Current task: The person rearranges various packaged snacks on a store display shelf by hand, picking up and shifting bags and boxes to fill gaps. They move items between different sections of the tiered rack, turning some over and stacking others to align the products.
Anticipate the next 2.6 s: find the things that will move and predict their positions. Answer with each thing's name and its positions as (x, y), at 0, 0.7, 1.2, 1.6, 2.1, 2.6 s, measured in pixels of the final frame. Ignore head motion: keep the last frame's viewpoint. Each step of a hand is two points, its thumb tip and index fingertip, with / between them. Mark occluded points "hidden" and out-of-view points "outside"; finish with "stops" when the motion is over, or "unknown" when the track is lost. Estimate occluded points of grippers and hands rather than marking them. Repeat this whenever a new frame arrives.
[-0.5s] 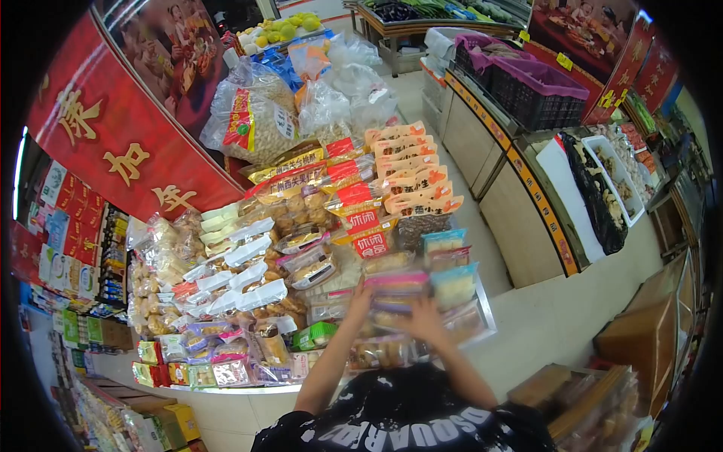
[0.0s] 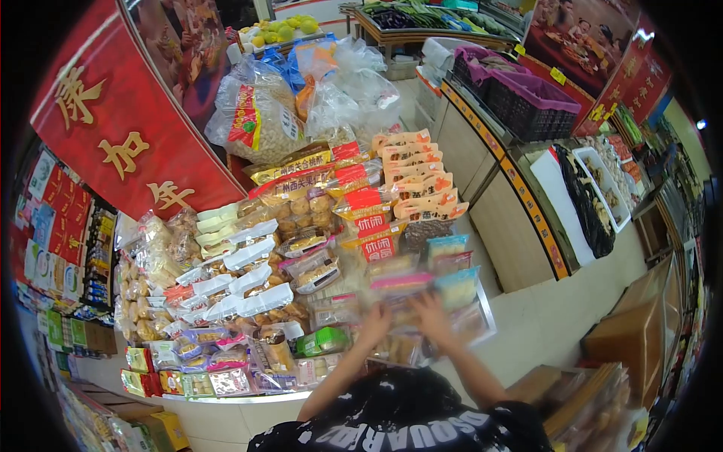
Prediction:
left hand: (390, 308)/(382, 303) (399, 327)/(386, 313) (409, 344)/(384, 313) (399, 342)/(390, 333) (394, 336)/(389, 329) (382, 324)/(377, 317)
right hand: (412, 321)/(411, 296) (417, 331)/(433, 293) (414, 332)/(415, 302) (422, 337)/(421, 317) (427, 332)/(426, 317) (411, 297)/(420, 266)

